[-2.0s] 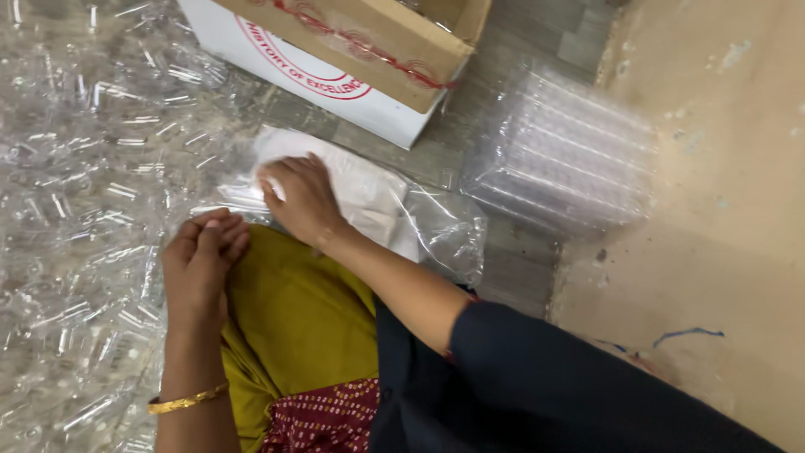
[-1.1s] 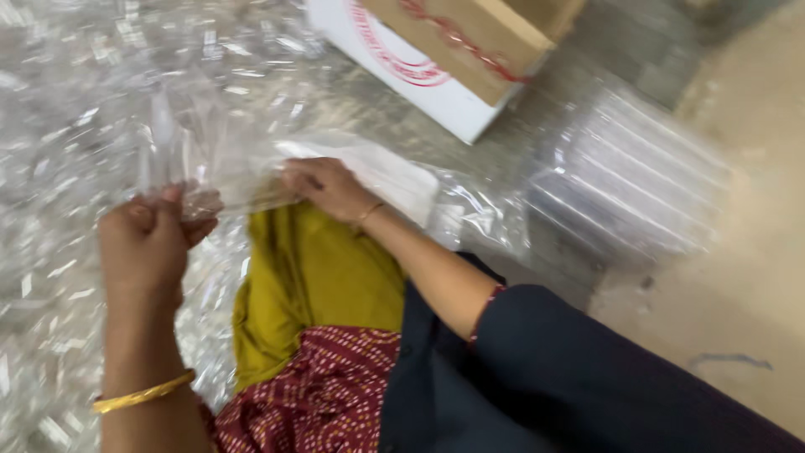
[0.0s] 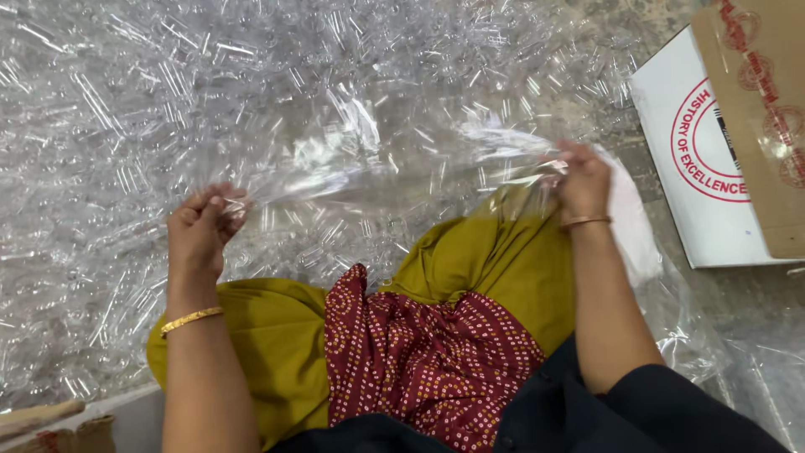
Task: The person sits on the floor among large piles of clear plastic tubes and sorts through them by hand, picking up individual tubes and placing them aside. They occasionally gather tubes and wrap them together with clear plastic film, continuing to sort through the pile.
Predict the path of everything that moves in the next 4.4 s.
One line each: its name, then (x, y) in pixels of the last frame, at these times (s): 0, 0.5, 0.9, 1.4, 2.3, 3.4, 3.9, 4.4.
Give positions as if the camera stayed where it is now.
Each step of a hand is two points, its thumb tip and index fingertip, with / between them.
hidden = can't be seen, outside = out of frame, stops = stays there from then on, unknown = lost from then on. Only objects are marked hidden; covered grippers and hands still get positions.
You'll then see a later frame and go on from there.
clear plastic bag: (384, 174) (320, 194) (308, 207) (319, 197) (339, 194) (368, 228) (365, 218) (367, 206)
clear plastic bag: (516, 157) (659, 211) (623, 150) (623, 150) (623, 150) (623, 150) outside (599, 49)
left hand: (219, 196)/(228, 184) (229, 191)/(230, 175) (200, 190)/(204, 186) (221, 218)/(226, 211) (231, 219)/(230, 205) (266, 243)/(261, 228) (270, 242)/(268, 227) (276, 229)/(273, 212)
right hand: (573, 151)/(569, 142) (657, 234)/(662, 233) (452, 153)/(464, 132) (413, 159)/(408, 150) (479, 125)/(494, 92) (610, 21)/(632, 5) (605, 18)/(613, 20) (650, 147)/(639, 137)

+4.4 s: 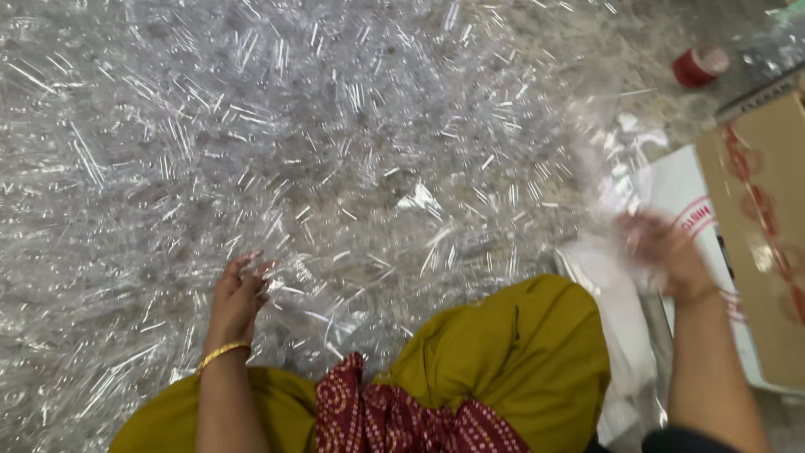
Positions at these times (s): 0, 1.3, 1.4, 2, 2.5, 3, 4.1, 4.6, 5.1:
clear plastic bag: (358, 258) (373, 249) (369, 253) (354, 259) (363, 264) (363, 326) (303, 321) (309, 272) (397, 186)
left hand: (259, 276)/(258, 257) (281, 273)/(276, 235) (279, 274)/(274, 236) (257, 282)/(259, 239) (260, 276)/(271, 239) (158, 426)/(148, 407) (214, 407)/(199, 420) (257, 345)/(260, 296) (346, 241)/(317, 206)
right hand: (641, 234)/(631, 221) (536, 333)/(529, 325) (558, 341)/(552, 333) (456, 242)/(446, 220) (756, 165)/(720, 147) (367, 343)/(363, 323) (333, 385)/(308, 383) (329, 327)/(288, 323) (351, 251)/(349, 211)

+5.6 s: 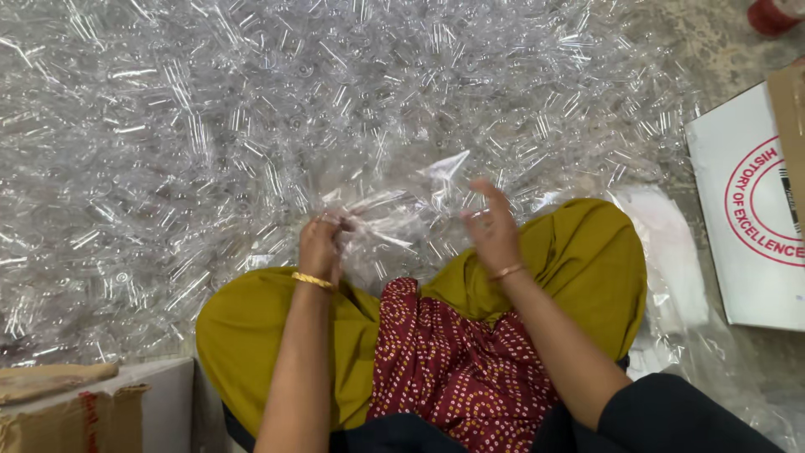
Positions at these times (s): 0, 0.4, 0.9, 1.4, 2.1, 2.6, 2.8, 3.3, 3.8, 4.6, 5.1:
clear plastic bag: (396, 208) (397, 208) (404, 215) (370, 189) (387, 218) (439, 188) (535, 224) (514, 274) (462, 307) (474, 344) (482, 282)
left hand: (338, 220)/(349, 214) (335, 218)/(339, 216) (334, 211)/(341, 204) (305, 198)/(295, 184) (351, 211)/(365, 203) (477, 250)/(492, 172) (597, 352)/(658, 275) (377, 138)/(369, 149) (377, 120)/(360, 90) (371, 219)/(367, 193) (319, 169)/(319, 183)
right hand: (459, 214)/(471, 178) (491, 184)/(482, 177) (498, 195)/(491, 195) (462, 202)/(467, 203) (423, 218)/(440, 206) (422, 182)/(405, 148) (414, 144)/(412, 120) (419, 259)/(358, 231) (382, 304)/(383, 292) (411, 327)/(405, 318) (523, 252)/(512, 238)

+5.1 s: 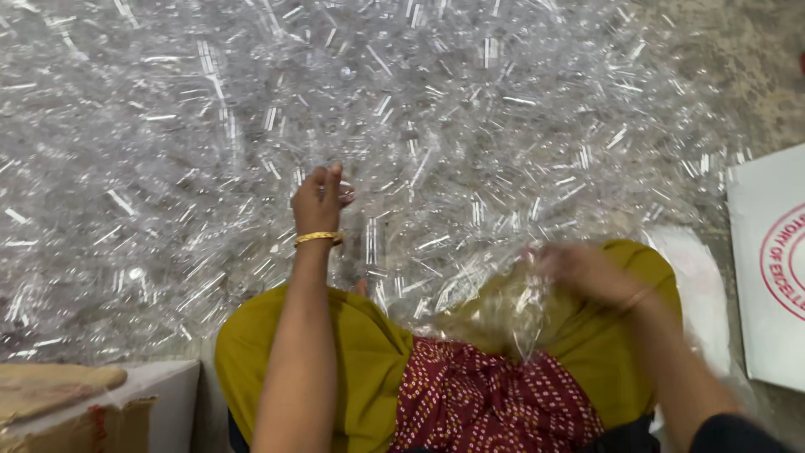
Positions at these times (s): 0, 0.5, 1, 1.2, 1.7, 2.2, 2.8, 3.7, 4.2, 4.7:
bunch of clear plastic tubes: (342, 193) (352, 213) (388, 229) (394, 237) (382, 226) (393, 224) (392, 222) stops
left hand: (342, 169)/(340, 183) (369, 218)/(342, 199) (386, 205)/(379, 185) (397, 215)/(389, 191) (378, 197)/(399, 198) (387, 198)/(401, 191) (384, 193)/(377, 184) (397, 204)/(376, 176) (406, 215)/(389, 180) (379, 193)/(404, 182)
right hand: (542, 277)/(531, 261) (439, 217)/(439, 206) (450, 228)/(454, 211) (438, 231)/(435, 202) (464, 218)/(476, 186) (423, 211)/(418, 208) (403, 241)/(404, 220) (408, 235)/(404, 237) (405, 241)/(404, 247) (491, 177)/(495, 176)

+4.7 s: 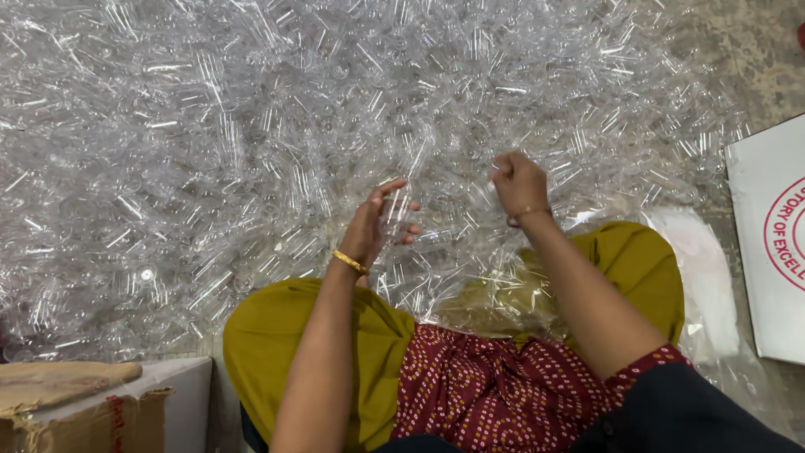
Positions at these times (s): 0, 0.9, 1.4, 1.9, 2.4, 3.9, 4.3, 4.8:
bunch of clear plastic tubes: (398, 214) (394, 207) (372, 201) (341, 188) (398, 184) (405, 157) (406, 143) (381, 182)
left hand: (378, 190)/(403, 178) (377, 192)/(396, 175) (366, 189)/(357, 172) (360, 202)/(316, 176) (392, 226)/(376, 187) (368, 221)/(359, 185) (398, 215)/(384, 180) (366, 178)/(367, 168)
right hand: (490, 169)/(493, 168) (449, 201)/(449, 172) (449, 192)/(441, 164) (402, 216)/(367, 189) (409, 161)/(425, 121) (475, 107)/(471, 91) (412, 195)/(421, 142) (394, 262)/(404, 221)

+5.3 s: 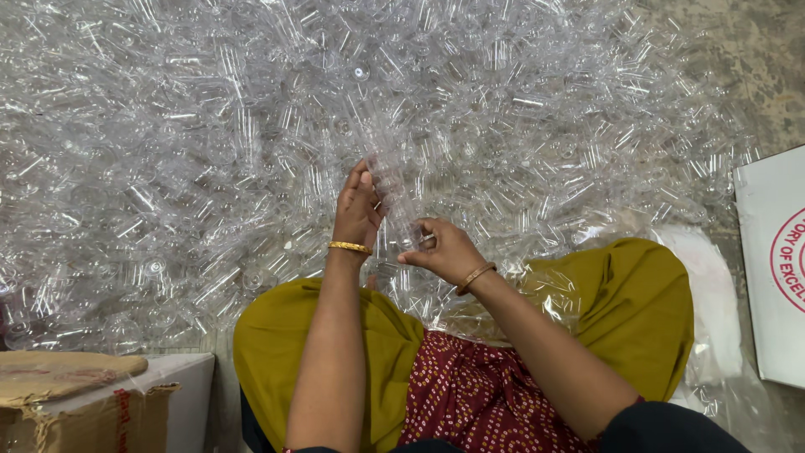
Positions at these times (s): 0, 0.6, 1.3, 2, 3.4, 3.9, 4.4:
bunch of clear plastic tubes: (392, 189) (391, 187) (389, 191) (391, 192) (386, 127) (393, 128) (402, 143)
left hand: (366, 176)/(373, 160) (369, 176)/(380, 164) (362, 172)/(381, 163) (369, 175)/(381, 174) (395, 202)/(388, 172) (398, 207)/(390, 175) (408, 205)/(400, 174)
right hand: (400, 263)/(414, 226) (399, 262)/(413, 225) (397, 267)/(411, 227) (397, 276)/(405, 190) (630, 147)/(616, 141) (470, 193)/(480, 169) (427, 231)/(426, 209)

